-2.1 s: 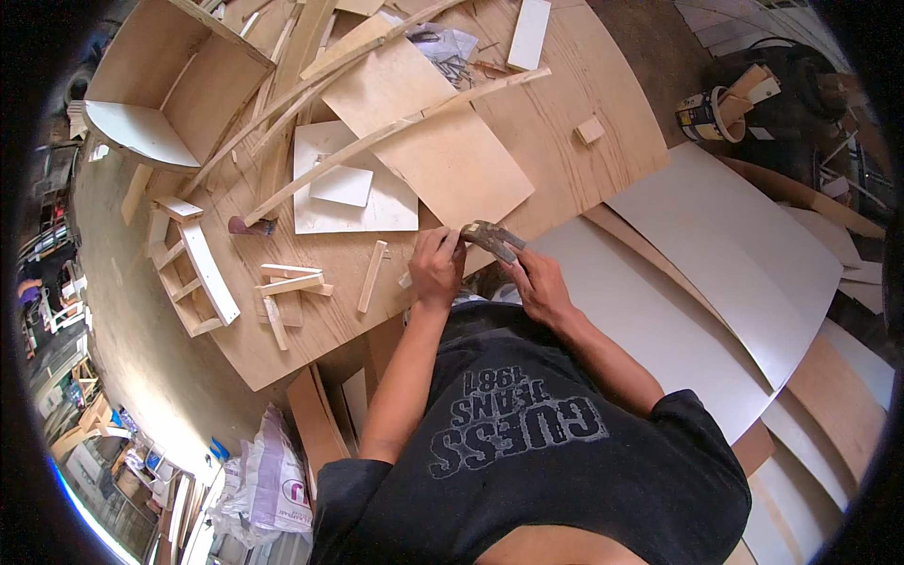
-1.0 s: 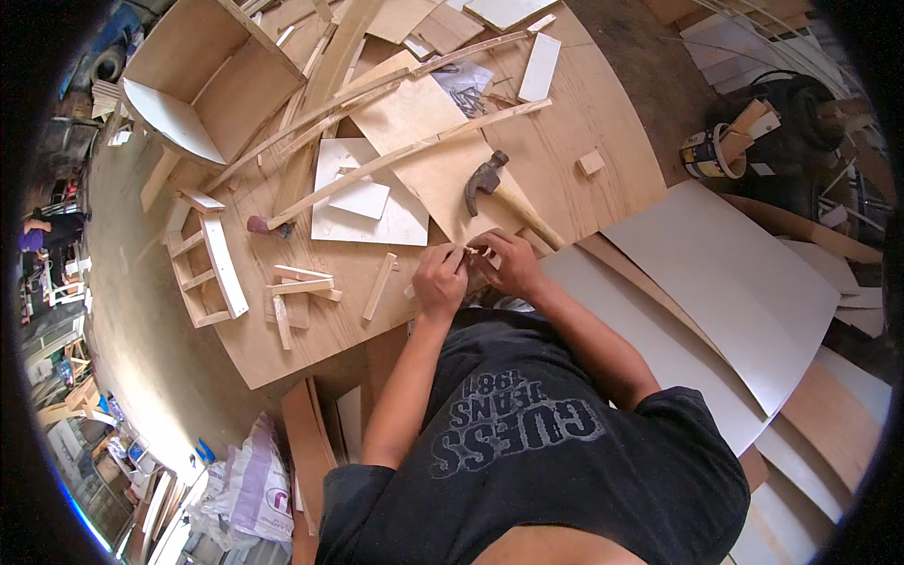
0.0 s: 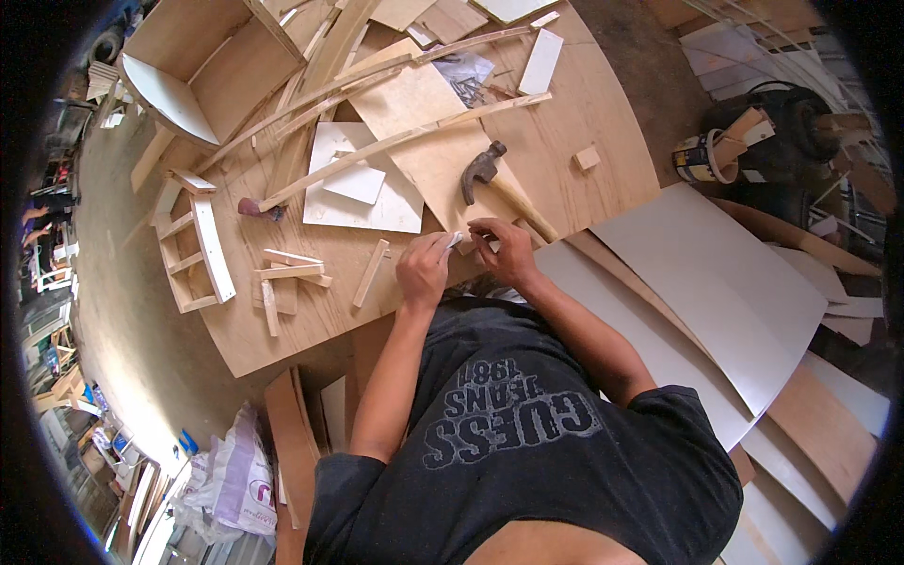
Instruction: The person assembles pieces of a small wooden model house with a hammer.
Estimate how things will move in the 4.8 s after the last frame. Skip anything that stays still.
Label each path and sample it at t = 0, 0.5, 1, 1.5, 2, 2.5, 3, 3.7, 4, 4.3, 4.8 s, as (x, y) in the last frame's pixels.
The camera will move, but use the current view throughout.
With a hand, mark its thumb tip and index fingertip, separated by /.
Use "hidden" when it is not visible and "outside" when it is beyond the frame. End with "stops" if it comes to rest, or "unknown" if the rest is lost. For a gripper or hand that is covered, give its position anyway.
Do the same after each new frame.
left hand: (448, 250)/(450, 234) (448, 243)/(451, 232) (449, 242)/(451, 233) (451, 242)/(451, 234) (453, 232)/(453, 228) (455, 236)/(454, 229) (454, 234)/(452, 230) (453, 230)/(452, 225) (450, 230)/(450, 224) (450, 231)/(452, 225) (452, 238)/(453, 227)
right hand: (475, 240)/(472, 224) (463, 240)/(464, 227) (467, 234)/(467, 226) (467, 233)/(467, 225) (468, 234)/(466, 225) (467, 237)/(465, 229) (464, 230)/(464, 221) stops

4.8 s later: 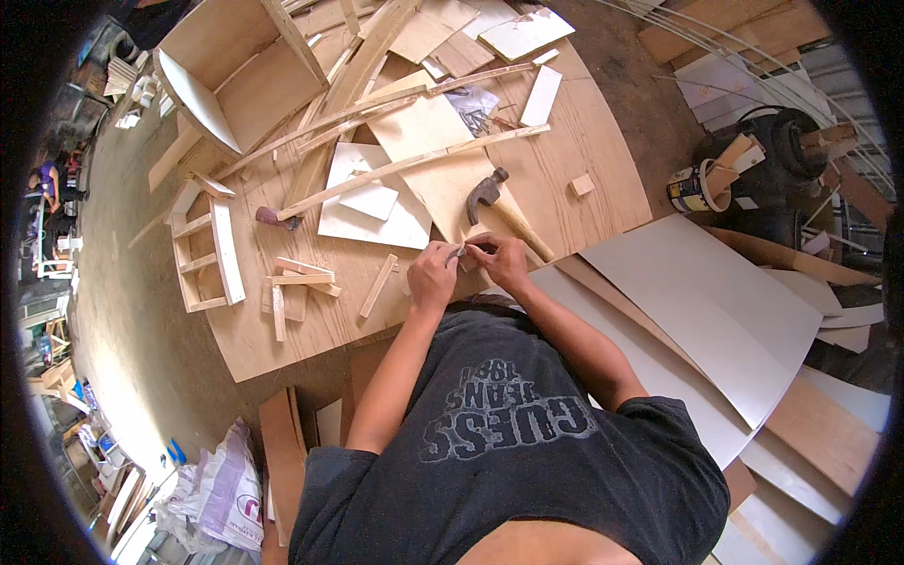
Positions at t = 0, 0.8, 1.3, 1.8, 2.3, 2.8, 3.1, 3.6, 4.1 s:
claw hammer with wooden handle: (504, 210) (504, 210) (504, 210) (504, 210) (503, 208) (506, 248) (500, 256) (503, 256) (509, 253)
right hand: (468, 247)/(469, 241) (464, 249)/(468, 243) (464, 252)/(463, 245) (468, 249)/(469, 239) (507, 225)/(514, 209) (507, 267)/(513, 271) (501, 272)/(514, 274) (506, 273)/(516, 274) (511, 271)/(517, 269)

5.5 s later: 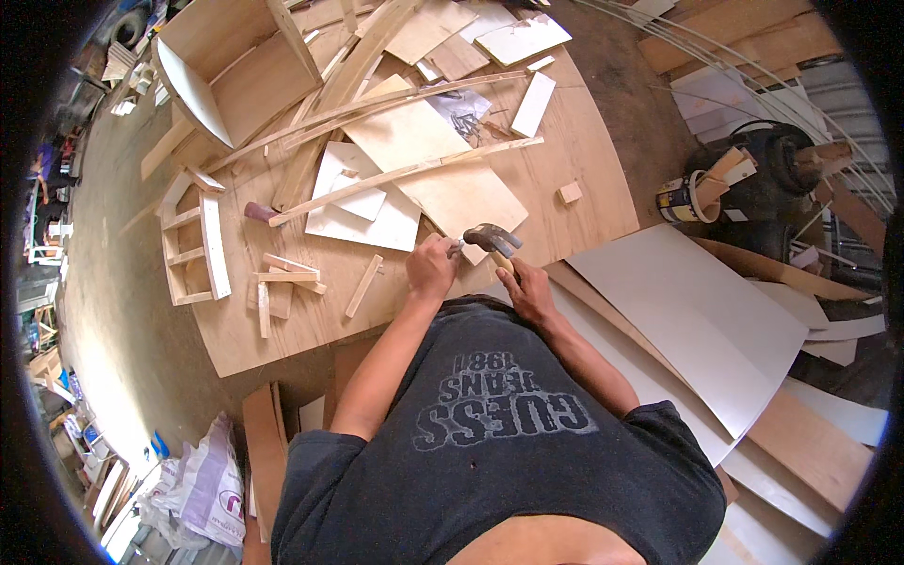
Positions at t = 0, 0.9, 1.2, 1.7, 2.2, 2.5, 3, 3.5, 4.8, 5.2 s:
claw hammer with wooden handle: (497, 251) (498, 253) (494, 254) (498, 231) (495, 221) stops
small white-faced wooden panel piece: (453, 249) (454, 248) (453, 249) (442, 251) (437, 247) (440, 224) (456, 173) (461, 171) (445, 207) (447, 218)
left hand: (455, 251)/(454, 243) (457, 252)/(454, 244) (458, 252)/(455, 244) (448, 251)/(443, 243) (444, 251)/(436, 239) (447, 226)/(439, 216) (461, 174)/(453, 163) (467, 171)/(459, 162) (452, 208)/(445, 197) (453, 219)/(446, 207)
right hand: (498, 270)/(508, 272) (498, 274)/(505, 272) (495, 272)/(500, 267) (501, 247)/(509, 233) (504, 240)/(507, 219) (501, 232)/(501, 214) (477, 134)/(475, 124) (472, 129)/(475, 125) (466, 127)/(468, 120) (473, 125)/(480, 125)

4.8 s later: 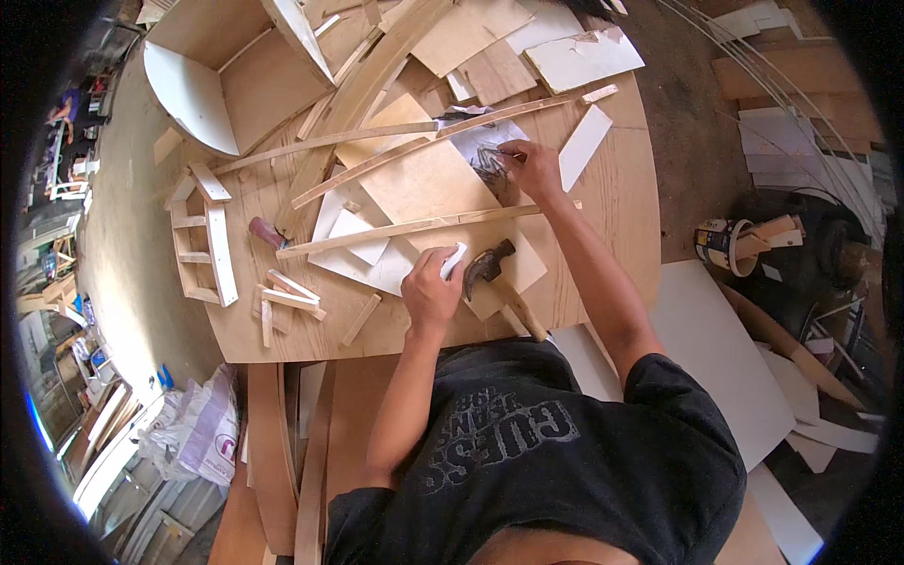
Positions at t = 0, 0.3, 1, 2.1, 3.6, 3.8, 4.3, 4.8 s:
small metal nail: (496, 151) (501, 155) (479, 282) (464, 264) (468, 259) (465, 258) hidden hidden
right hand: (497, 158)/(501, 148) (505, 156)/(514, 156) (483, 282)/(481, 278) (468, 264)/(473, 254) (475, 260)/(492, 259) (488, 266)/(501, 261) (504, 283)/(516, 266) (500, 298)/(503, 289)

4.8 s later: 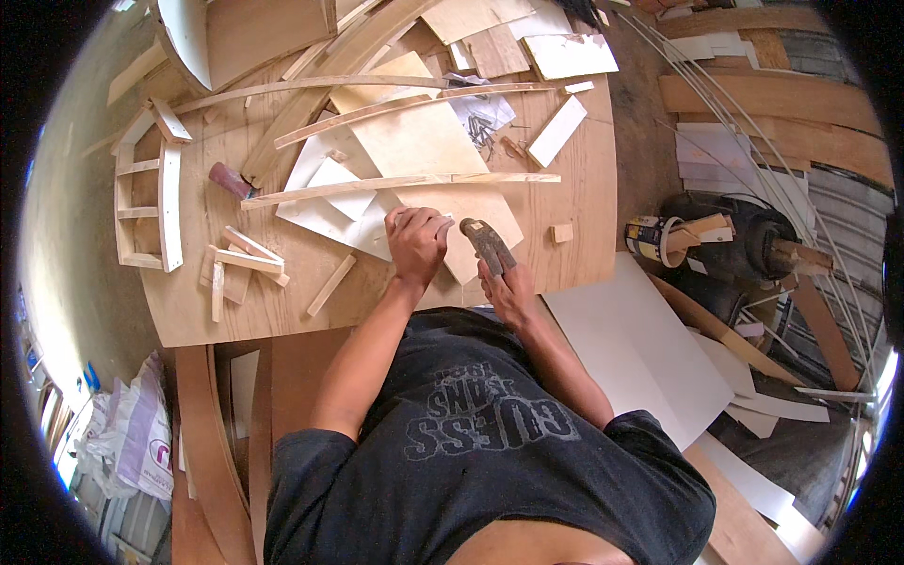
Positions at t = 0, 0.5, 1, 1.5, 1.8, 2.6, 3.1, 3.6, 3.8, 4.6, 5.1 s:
claw hammer with wooden handle: (490, 251) (484, 243) (493, 242) (490, 242) (489, 241) (493, 241) (478, 252) (477, 251) (486, 253) (495, 250) (478, 238)
small white-faced wooden panel piece: (445, 223) (444, 222) (445, 222) (444, 221) (444, 223) (444, 223) (440, 223) (441, 223) (440, 224) (441, 223) (392, 239)
left hand: (446, 221)/(447, 224) (445, 220)/(444, 224) (446, 221)/(446, 223) (446, 220)/(446, 225) (445, 221)/(444, 225) (450, 222)/(445, 221) (441, 227)/(437, 212) (443, 227)/(436, 215) (444, 228)/(436, 215) (443, 227)/(437, 213) (405, 240)/(394, 221)
right hand: (481, 262)/(481, 255) (473, 248)/(473, 251) (481, 246)/(477, 249) (481, 249)/(476, 252) (475, 249)/(473, 253) (481, 250)/(479, 254) (471, 259)/(475, 250) (473, 261)/(474, 245) (480, 265)/(481, 246) (488, 258)/(489, 249) (472, 242)/(483, 231)

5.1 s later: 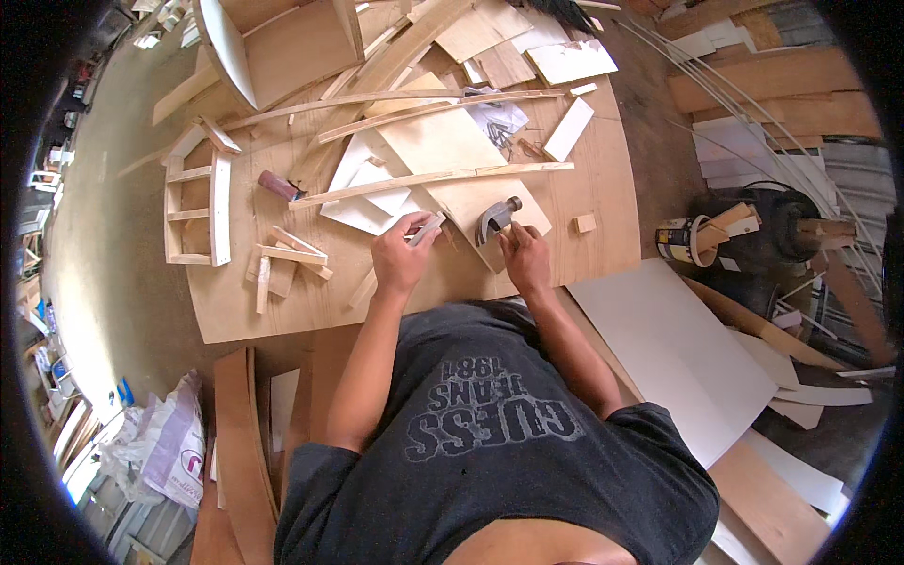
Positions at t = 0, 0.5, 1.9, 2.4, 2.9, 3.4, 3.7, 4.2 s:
small white-faced wooden panel piece: (425, 230) (413, 246) (378, 281) (300, 267) (278, 278) (292, 269) (312, 254) (348, 249)
short wooden stick: (360, 290) (360, 290) (360, 290) (360, 290) (360, 290) (382, 276) (376, 258) (378, 258)
left hand: (437, 231)/(426, 214) (428, 247)/(414, 222) (380, 251)/(395, 241) (303, 258)/(318, 251) (284, 283)/(281, 271) (293, 269)/(301, 264) (313, 254)/(320, 240) (358, 252)/(357, 231)
right hand: (501, 236)/(510, 226) (495, 232)/(504, 220) (493, 224)/(504, 206) (384, 234)/(389, 211) (333, 266)/(329, 243) (386, 263)/(408, 246) (372, 262)/(381, 240) (381, 262)/(371, 228)

